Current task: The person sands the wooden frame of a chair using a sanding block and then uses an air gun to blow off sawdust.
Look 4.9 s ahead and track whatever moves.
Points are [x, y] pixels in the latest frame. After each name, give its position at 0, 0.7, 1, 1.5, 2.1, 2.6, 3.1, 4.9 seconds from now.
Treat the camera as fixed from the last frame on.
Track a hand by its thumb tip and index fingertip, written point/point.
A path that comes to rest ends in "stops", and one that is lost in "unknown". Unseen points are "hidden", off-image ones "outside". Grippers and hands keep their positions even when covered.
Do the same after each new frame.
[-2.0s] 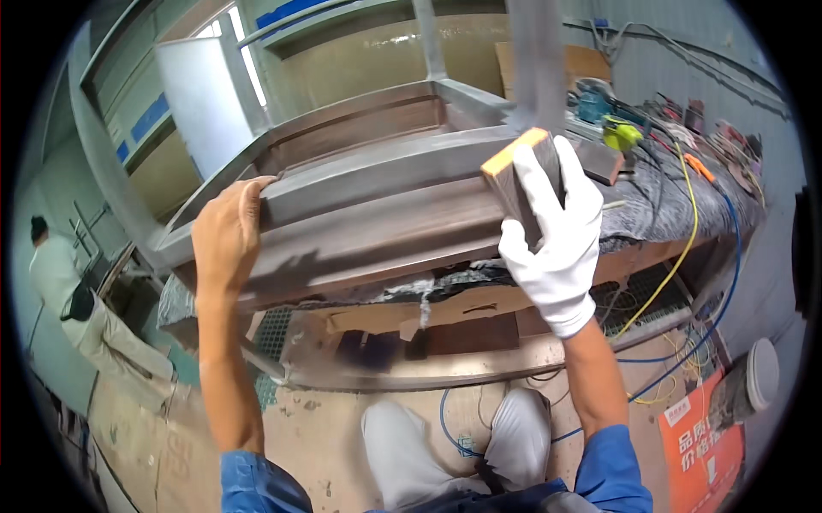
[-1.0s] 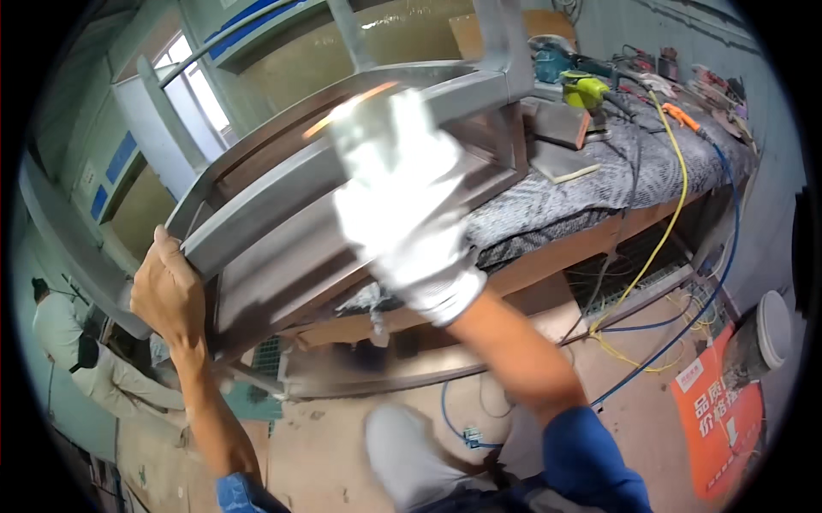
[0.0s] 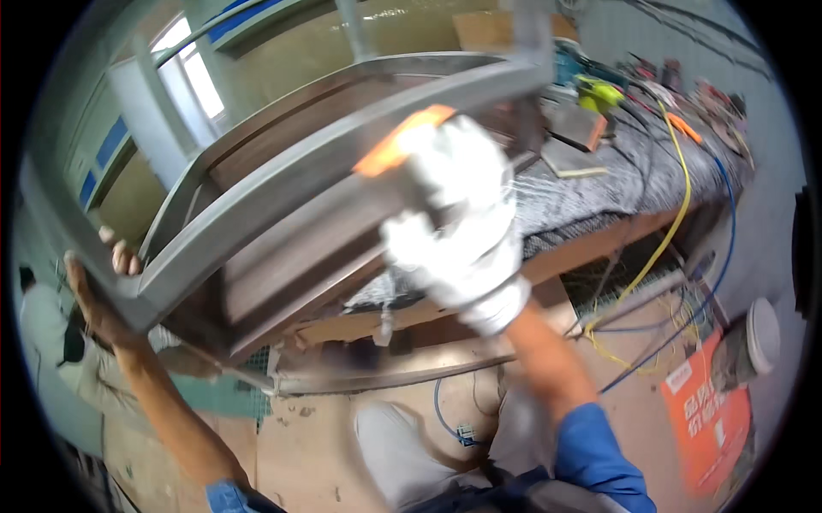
wooden chair frame: [327, 192] [239, 217] [227, 219] [205, 212] [345, 181] [332, 172] [329, 164] [166, 30]
orange-edged sanding block: [408, 156] [190, 298] [208, 291] [212, 262] [252, 227] [345, 150] [503, 91] [165, 280]
left hand: [75, 257]/[103, 230] [67, 256]/[114, 231] [73, 250]/[119, 225] [72, 251]/[120, 230] [73, 258]/[99, 229] [69, 262]/[91, 234] [61, 280]/[81, 256] unknown
right hand: [405, 215]/[408, 142] [221, 318]/[206, 284] [222, 313]/[191, 300] [234, 288]/[186, 280] [276, 230]/[296, 189] [350, 187]/[375, 144] [468, 118]/[512, 82] [157, 290]/[176, 282]

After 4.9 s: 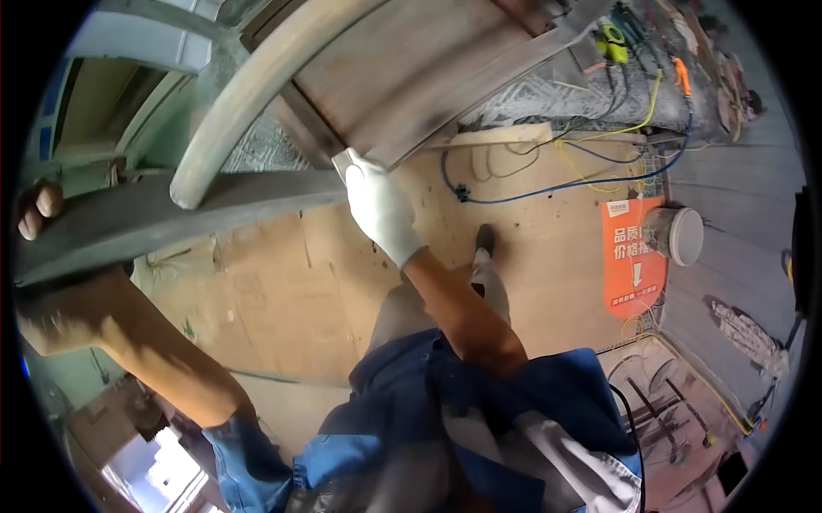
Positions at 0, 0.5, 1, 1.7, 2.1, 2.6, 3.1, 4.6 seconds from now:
wooden chair frame: [385, 71] [438, 35] [433, 20] [419, 56] [419, 27] [382, 43] [383, 43] [384, 62]
orange-edged sanding block: [349, 164] [388, 142] [655, 81] hidden hidden hidden hidden hidden
thin yellow-edged sanding pad: [578, 81] [578, 81] [578, 81] [577, 85] [565, 61] [535, 57] [452, 113] [317, 150]
right hand: [357, 174]/[351, 160] [383, 155]/[383, 138] [653, 83]/[663, 91] [588, 83]/[583, 89] [548, 69]/[563, 62] [509, 57]/[546, 56] [424, 133]/[450, 109] [345, 186]/[341, 165]

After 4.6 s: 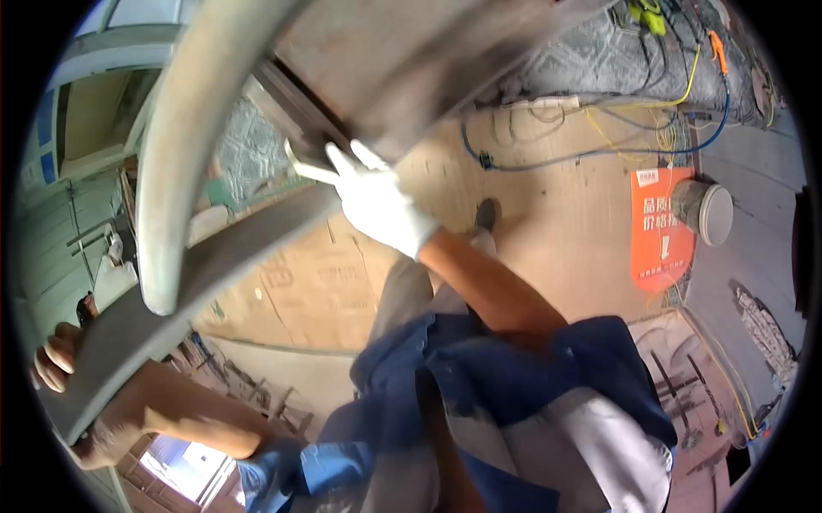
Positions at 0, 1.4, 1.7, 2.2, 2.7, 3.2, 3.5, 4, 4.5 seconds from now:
wooden chair frame: [372, 58] [376, 63] [410, 48] outside [420, 53] outside outside outside outside
thin yellow-edged sanding pad: [315, 160] [207, 300] [300, 205] [270, 279] [232, 252] [196, 232] [201, 225] [203, 231] [200, 248]
right hand: [351, 195]/[344, 172] [307, 229]/[280, 225] [327, 232]/[294, 187] [271, 289]/[223, 246] [227, 257]/[220, 224] [190, 260]/[197, 259] [187, 260]/[191, 248] [182, 270]/[173, 258] [177, 289]/[173, 276]

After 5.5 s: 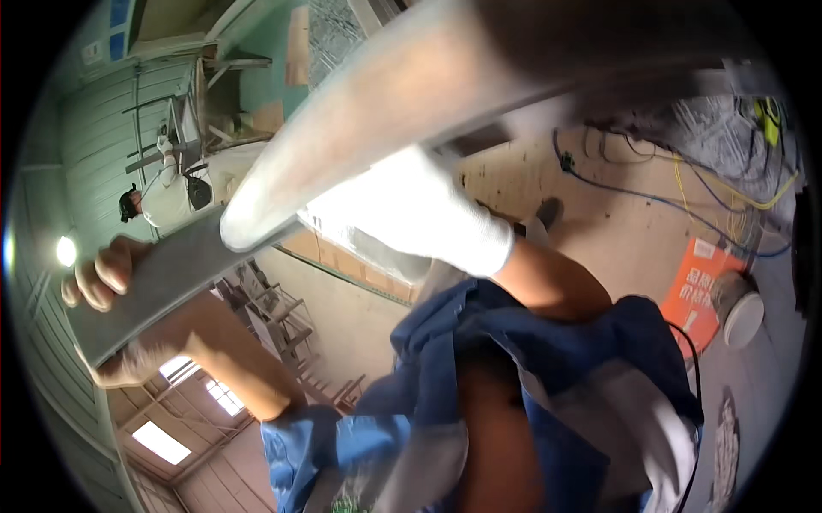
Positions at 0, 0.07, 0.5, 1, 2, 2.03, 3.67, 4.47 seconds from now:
wooden chair frame: [539, 58] [545, 43] [517, 36] [250, 41] outside outside [495, 39] [501, 150]
thin yellow-edged sanding pad: [315, 218] [314, 206] [361, 227] [252, 241] [122, 264] [101, 255] [303, 220] [403, 155]
left hand: [91, 348]/[80, 297] [84, 336]/[82, 282] [87, 310]/[85, 246] [90, 318]/[92, 248] [71, 300]/[44, 195] [66, 282]/[46, 183] [81, 290]/[70, 247] [98, 275]/[145, 193]
right hand: [305, 212]/[305, 182] [306, 201]/[309, 173] [318, 252]/[323, 209] [245, 229]/[225, 215] [209, 268]/[131, 230] [205, 267]/[129, 228] [360, 194]/[345, 180] [404, 189]/[402, 145]

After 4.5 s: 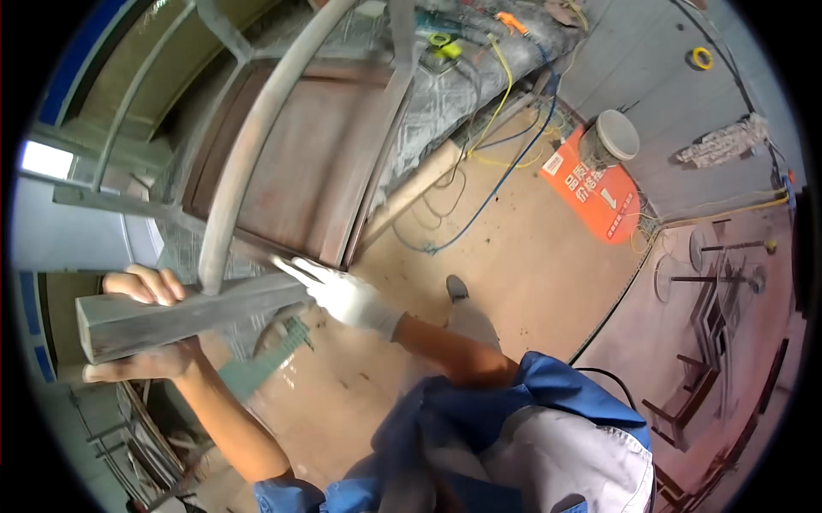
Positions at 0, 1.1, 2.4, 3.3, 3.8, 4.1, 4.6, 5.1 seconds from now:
wooden chair frame: [302, 160] [295, 90] [234, 82] [232, 67] [231, 63] [239, 55] [246, 50] [246, 52]
thin yellow-edged sanding pad: [295, 269] [350, 140] outside outside outside outside outside outside
left hand: [92, 385]/[137, 298] [216, 195]/[253, 182] [375, 167]/[296, 213] [326, 16]/[285, 47] [336, 19]/[290, 43] [333, 32]/[286, 49] [323, 38]/[280, 51] [320, 21]/[283, 40]
right hand: [316, 295]/[289, 260] [369, 156]/[359, 142] outside outside outside outside outside outside

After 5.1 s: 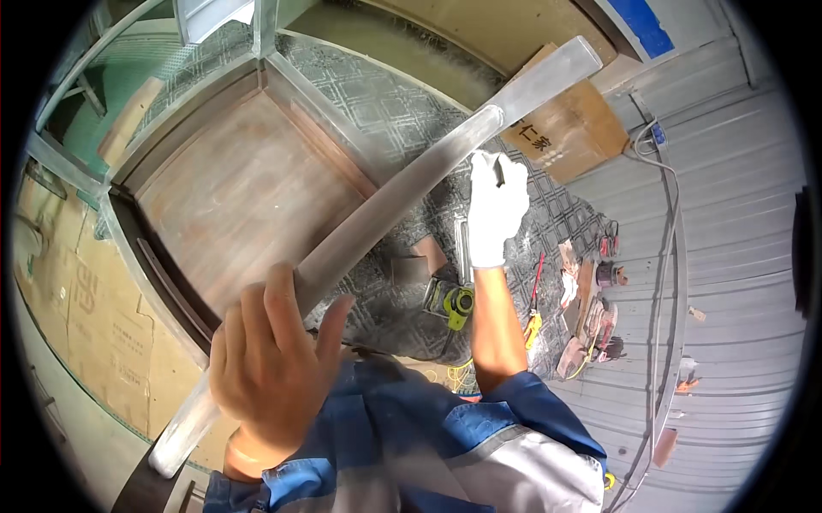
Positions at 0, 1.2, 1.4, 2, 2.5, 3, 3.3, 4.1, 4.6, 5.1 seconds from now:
wooden chair frame: [244, 205] [253, 184] [243, 188] [241, 207] [244, 212] [256, 202] [262, 207] [242, 213] stops
thin yellow-edged sanding pad: [495, 169] [410, 184] [451, 144] [425, 177] [408, 198] [433, 168] [407, 186] [295, 384] [251, 456] [187, 439]
dark sanding block with orange label: [408, 271] hidden hidden hidden hidden hidden hidden [379, 266] [407, 234] [380, 269]
left hand: [345, 294]/[282, 266] [344, 319]/[286, 275] [331, 316]/[276, 277] [318, 290]/[260, 261] [300, 321]/[252, 294] [321, 325]/[275, 283] [317, 324]/[278, 282] [300, 385]/[296, 378] [255, 456]/[250, 455] [194, 448]/[175, 430]
right hand: [481, 156]/[493, 162] [394, 174]/[416, 184] [406, 130]/[442, 137] [387, 204]/[389, 203] [389, 190]/[400, 195] [425, 156]/[445, 163] [400, 182]/[411, 192] [402, 285]/[408, 273] [407, 271]/[403, 261] [372, 303]/[387, 290]

